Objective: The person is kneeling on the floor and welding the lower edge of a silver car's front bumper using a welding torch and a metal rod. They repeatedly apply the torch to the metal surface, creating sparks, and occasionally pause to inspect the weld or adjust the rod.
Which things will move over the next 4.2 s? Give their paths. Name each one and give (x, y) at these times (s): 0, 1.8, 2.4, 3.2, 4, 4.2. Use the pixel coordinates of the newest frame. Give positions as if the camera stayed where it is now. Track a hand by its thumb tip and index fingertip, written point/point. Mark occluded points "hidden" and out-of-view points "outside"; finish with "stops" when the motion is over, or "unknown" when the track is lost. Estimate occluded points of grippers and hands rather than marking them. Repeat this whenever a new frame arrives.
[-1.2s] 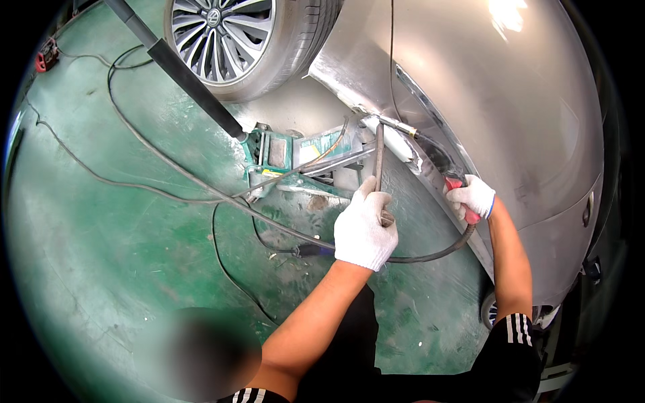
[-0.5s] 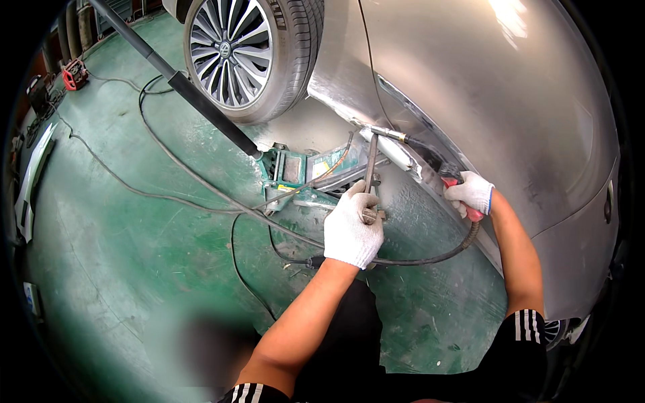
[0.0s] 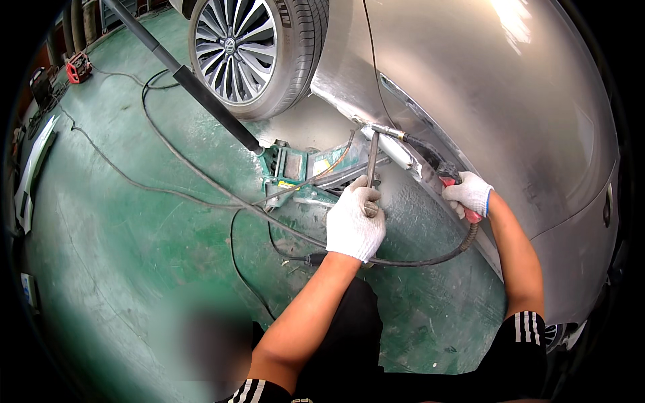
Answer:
welding torch with red handle: (445, 169) (447, 173) (446, 174) (437, 293) (395, 331) (403, 322)
metal-handled hammer: (371, 176) (369, 177) (369, 174) (370, 181) (310, 203) (346, 225)
left hand: (373, 205)/(374, 195) (371, 202)/(373, 193) (376, 197)/(375, 191) (369, 206)/(372, 198) (323, 216)/(313, 217) (363, 214)/(347, 220)
right hand: (445, 194)/(449, 195) (443, 197)/(448, 198) (443, 197)/(447, 197) (420, 306)/(421, 297) (370, 315)/(377, 314) (349, 246)/(364, 226)

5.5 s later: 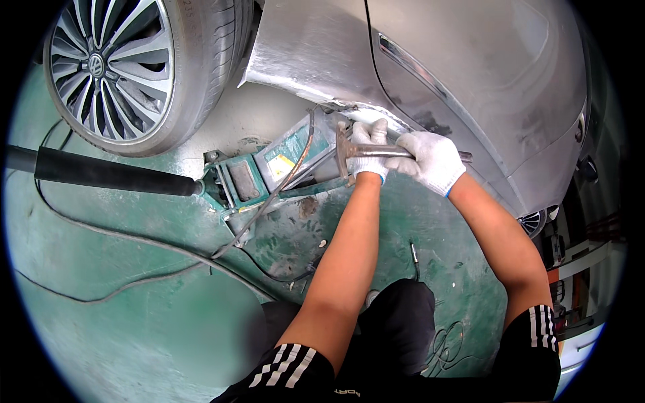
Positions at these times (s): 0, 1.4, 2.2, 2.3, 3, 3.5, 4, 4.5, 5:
welding torch with red handle: (416, 267) (416, 267) (416, 267) (416, 267) (416, 267) (416, 267) (416, 267) (416, 267) (416, 281)
metal-handled hammer: (383, 151) (393, 145) (400, 157) (393, 150) (398, 228) (406, 241) (391, 228) (334, 229) (327, 230)
left hand: (382, 119)/(374, 128) (376, 123)/(372, 129) (379, 127)/(373, 133) (378, 125)/(371, 132) (370, 118)/(372, 132) (362, 111)/(369, 130) (396, 187)/(389, 201) (319, 247)/(322, 238) (309, 270)/(324, 261)
right hand: (390, 162)/(405, 150) (399, 156)/(397, 169) (399, 167)/(396, 179) (397, 165)/(395, 179) (398, 230)/(386, 245) (405, 244)/(395, 258) (392, 242)/(391, 240) (345, 236)/(351, 221) (390, 288)/(400, 280)

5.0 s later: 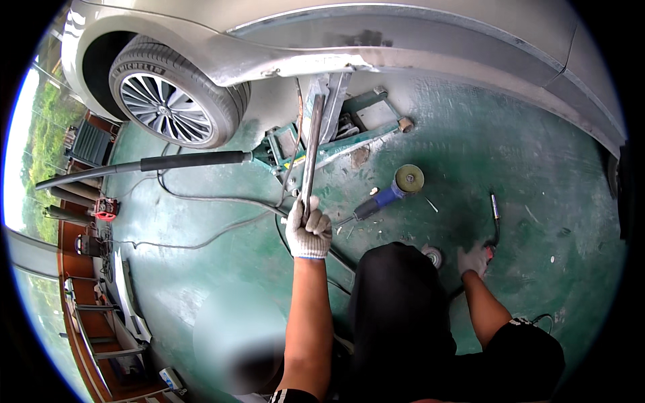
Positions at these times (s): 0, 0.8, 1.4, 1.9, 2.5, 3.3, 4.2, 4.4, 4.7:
welding torch with red handle: (492, 244) (506, 237) (456, 154) (438, 148) (438, 144) stops
metal-handled hammer: (309, 169) (333, 140) (347, 144) (342, 147) (346, 142) (350, 142) stops
left hand: (292, 203)/(306, 196) (328, 168)/(332, 156) (337, 170)/(343, 161) (331, 173)/(342, 169) (336, 170)/(346, 166) (341, 169)/(350, 161) stops
right hand: (460, 248)/(476, 241) (498, 274)/(499, 278) (431, 185)/(432, 179) (424, 173)/(427, 174) (422, 168)/(425, 169) (415, 166)/(417, 164) stops

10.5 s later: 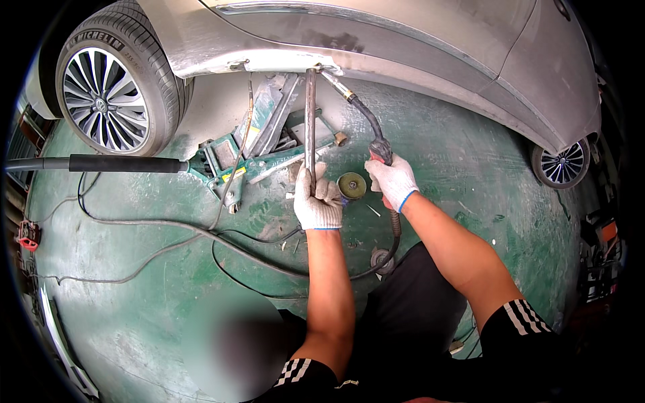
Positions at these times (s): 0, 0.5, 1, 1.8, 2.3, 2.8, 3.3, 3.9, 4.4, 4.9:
welding torch with red handle: (380, 147) (377, 148) (386, 148) (384, 146) (381, 147) (386, 148) (395, 149) (391, 142) (394, 143) (396, 144)
right hand: (368, 163)/(371, 165) (365, 162)/(369, 166) (373, 163)/(376, 165) (372, 163)/(374, 165) (369, 163)/(371, 166) (375, 165)/(379, 165) (384, 169)/(384, 165) (380, 161)/(381, 156) stops

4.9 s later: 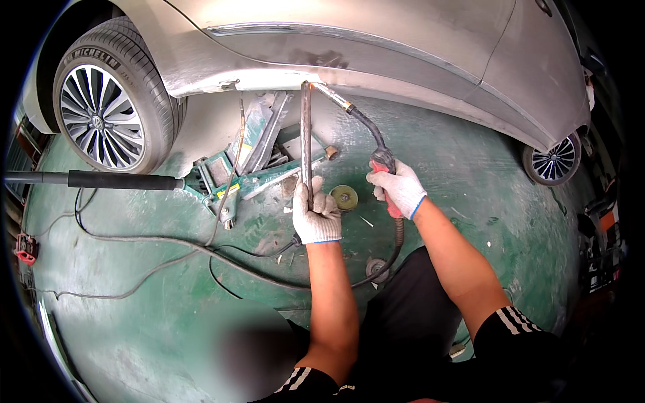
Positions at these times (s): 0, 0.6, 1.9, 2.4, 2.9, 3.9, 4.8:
welding torch with red handle: (382, 155) (369, 157) (377, 154) (378, 155) (376, 154) (377, 153) (393, 158)
metal-handled hammer: (306, 157) (295, 157) (276, 161) (274, 144) (373, 111) (288, 107) (225, 142)
left hand: (296, 187)/(304, 180) (291, 186)/(305, 181) (272, 189)/(282, 180) (275, 179)/(271, 164) (344, 128)/(336, 79) (288, 137)/(246, 107) (211, 191)/(198, 169)
right hand: (371, 176)/(373, 167) (363, 178)/(365, 168) (367, 174)/(369, 167) (367, 175)/(369, 168) (367, 174)/(369, 169) (368, 172)/(370, 165) (382, 177)/(385, 171)

